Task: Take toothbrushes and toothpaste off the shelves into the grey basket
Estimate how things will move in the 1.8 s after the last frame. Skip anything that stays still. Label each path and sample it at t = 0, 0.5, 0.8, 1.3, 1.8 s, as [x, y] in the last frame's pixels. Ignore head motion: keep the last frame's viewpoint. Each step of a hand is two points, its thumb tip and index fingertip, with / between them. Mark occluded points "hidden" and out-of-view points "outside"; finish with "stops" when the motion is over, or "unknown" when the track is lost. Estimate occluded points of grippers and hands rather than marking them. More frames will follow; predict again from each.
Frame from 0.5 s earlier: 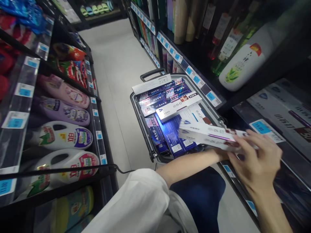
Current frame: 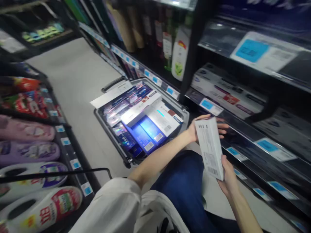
white and purple toothpaste box: [210, 148] [211, 138] [211, 139] [216, 136] [214, 140]
left hand: [214, 117]/[224, 120] [199, 112]/[207, 114] [198, 111]/[202, 114] [195, 111]/[200, 111] [195, 112]/[203, 113]
right hand: [221, 155]/[212, 152] [229, 153]/[220, 147] [231, 158]/[215, 151] [231, 157]/[228, 149] [225, 157]/[235, 149]

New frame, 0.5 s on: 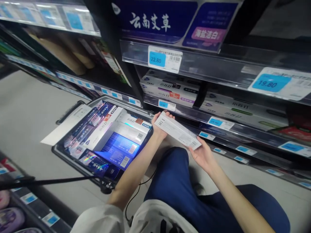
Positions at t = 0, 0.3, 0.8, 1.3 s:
right hand: [195, 138]/[189, 136] [195, 142]/[184, 141] [195, 140]/[193, 135] [192, 143]/[196, 133]

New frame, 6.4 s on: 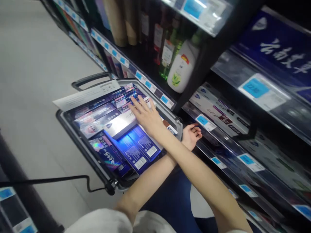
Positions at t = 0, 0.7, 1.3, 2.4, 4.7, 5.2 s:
white and purple toothpaste box: [127, 120] [178, 137] [211, 157] [207, 154] stops
left hand: [195, 126]/[198, 126] [203, 131]/[205, 132] [194, 131]/[200, 131] [194, 128]/[199, 128] [202, 129]/[208, 136] [196, 125]/[204, 136]
right hand: [146, 117]/[131, 106] [192, 153]/[191, 144] [217, 174]/[235, 169] [209, 169]/[218, 161] unknown

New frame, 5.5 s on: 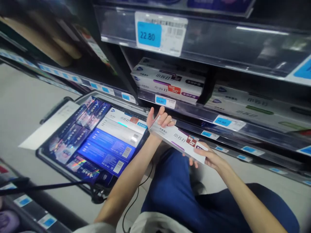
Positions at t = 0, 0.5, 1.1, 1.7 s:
white and purple toothpaste box: [179, 140] [177, 142] [174, 146] [177, 136]
left hand: [152, 107]/[160, 115] [153, 107]/[161, 110] [153, 108]/[158, 107] [160, 109]/[164, 109]
right hand: [194, 149]/[185, 143] [195, 145]/[182, 152] [190, 157]/[194, 143] [190, 139]/[181, 146]

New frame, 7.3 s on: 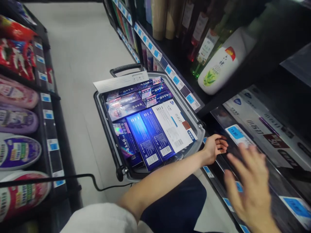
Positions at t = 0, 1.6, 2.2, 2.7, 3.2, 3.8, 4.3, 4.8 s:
white and blue toothpaste box: [180, 121] [180, 121] [180, 121] [180, 121] [180, 121] [180, 121] [181, 119] [185, 132]
right hand: [228, 169]/[229, 155] [183, 185]/[179, 181] [181, 185]/[178, 180] [180, 184]/[177, 180] [181, 185]/[178, 182] [182, 184]/[179, 184] [183, 183]/[179, 182] [185, 186]/[181, 183]

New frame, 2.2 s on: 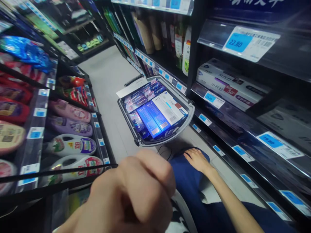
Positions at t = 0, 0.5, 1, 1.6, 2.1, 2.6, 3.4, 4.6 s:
white and blue toothpaste box: [174, 104] [174, 104] [174, 104] [174, 104] [172, 102] [169, 106] [214, 135] [208, 128]
right hand: [183, 154]/[183, 153] [182, 153]/[181, 153] [183, 153]/[182, 154] [183, 152]/[183, 155] [184, 152]/[183, 154] [186, 153]/[185, 154] [238, 135]/[232, 134] [227, 136]/[218, 137]

